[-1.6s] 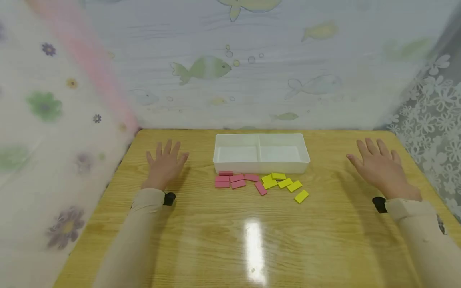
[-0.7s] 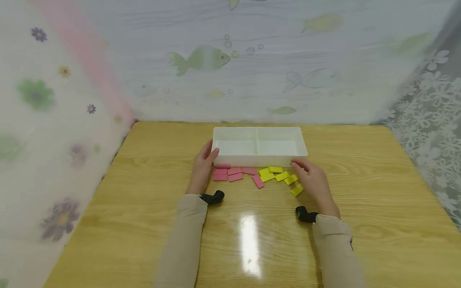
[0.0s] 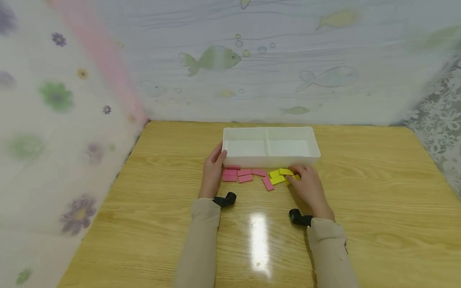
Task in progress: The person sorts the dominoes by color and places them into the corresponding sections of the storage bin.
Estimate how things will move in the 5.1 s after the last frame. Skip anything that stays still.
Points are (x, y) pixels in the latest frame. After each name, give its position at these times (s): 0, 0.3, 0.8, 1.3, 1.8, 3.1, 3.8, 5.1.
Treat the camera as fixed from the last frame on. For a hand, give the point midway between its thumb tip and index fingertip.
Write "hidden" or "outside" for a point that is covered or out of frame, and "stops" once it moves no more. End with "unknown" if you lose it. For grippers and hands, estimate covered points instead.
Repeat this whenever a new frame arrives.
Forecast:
yellow domino: (286, 172) (284, 173) (291, 166) (291, 161) (299, 153) (296, 150) stops
right hand: (286, 173) (285, 175) (290, 167) (295, 159) (302, 155) (294, 157) (294, 161) (301, 183)

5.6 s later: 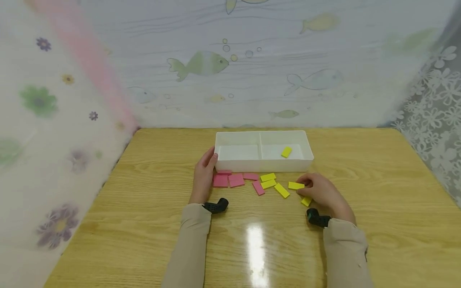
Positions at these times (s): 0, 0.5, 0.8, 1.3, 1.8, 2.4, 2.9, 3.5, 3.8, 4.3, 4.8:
yellow domino: (296, 186) (297, 179) (298, 176) (299, 171) (296, 168) (286, 163) (284, 154) (279, 140) hidden hidden hidden
left hand: (213, 150) (214, 150) (213, 151) (214, 150) (213, 151) (214, 151) (214, 150) (212, 139) (211, 136) (211, 136) (213, 145)
right hand: (294, 186) (295, 181) (298, 174) (299, 165) (297, 163) (290, 159) (288, 156) (279, 147) (274, 146) (276, 146) (288, 154)

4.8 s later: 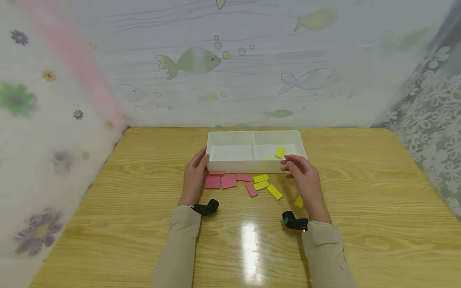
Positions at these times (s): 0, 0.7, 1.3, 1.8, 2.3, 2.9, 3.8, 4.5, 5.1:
yellow domino: (299, 202) (299, 202) (299, 202) (298, 201) (295, 201) (290, 191) (289, 193) (291, 187) (295, 185)
right hand: (284, 159) (291, 172) (296, 184) (293, 189) (291, 190) (287, 186) (285, 188) (283, 187) (290, 185)

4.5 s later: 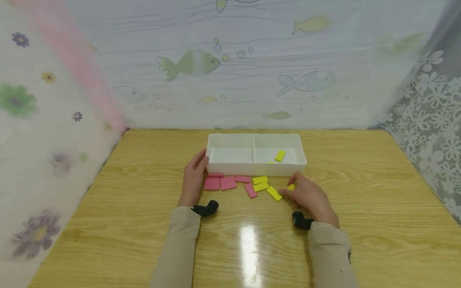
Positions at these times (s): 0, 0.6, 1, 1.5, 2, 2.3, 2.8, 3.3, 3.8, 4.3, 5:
yellow domino: (290, 188) (294, 186) (295, 180) (290, 173) (294, 164) (295, 158) (296, 155) (288, 160) stops
right hand: (282, 188) (289, 186) (290, 180) (290, 173) (293, 162) (293, 159) (293, 159) (291, 160) (292, 160) (293, 162) (275, 175)

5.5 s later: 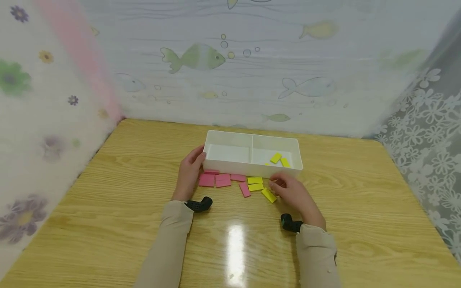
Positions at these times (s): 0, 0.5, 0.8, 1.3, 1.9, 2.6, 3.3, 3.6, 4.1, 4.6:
yellow domino: (269, 195) (267, 193) (268, 194) (268, 191) (268, 178) (273, 163) (269, 160) stops
right hand: (267, 182) (263, 193) (264, 196) (266, 194) (264, 180) (270, 164) (267, 160) stops

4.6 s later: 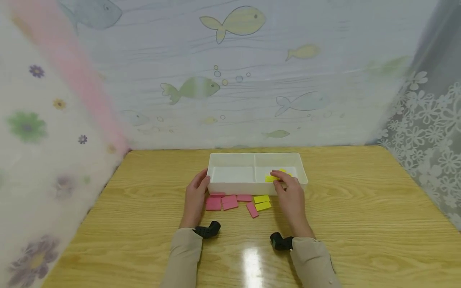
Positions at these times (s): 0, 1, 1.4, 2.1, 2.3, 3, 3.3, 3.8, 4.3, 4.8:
right hand: (271, 177) (274, 177) (278, 176) (277, 180) (274, 184) (267, 195) (263, 202) (258, 205) (261, 209) (261, 210)

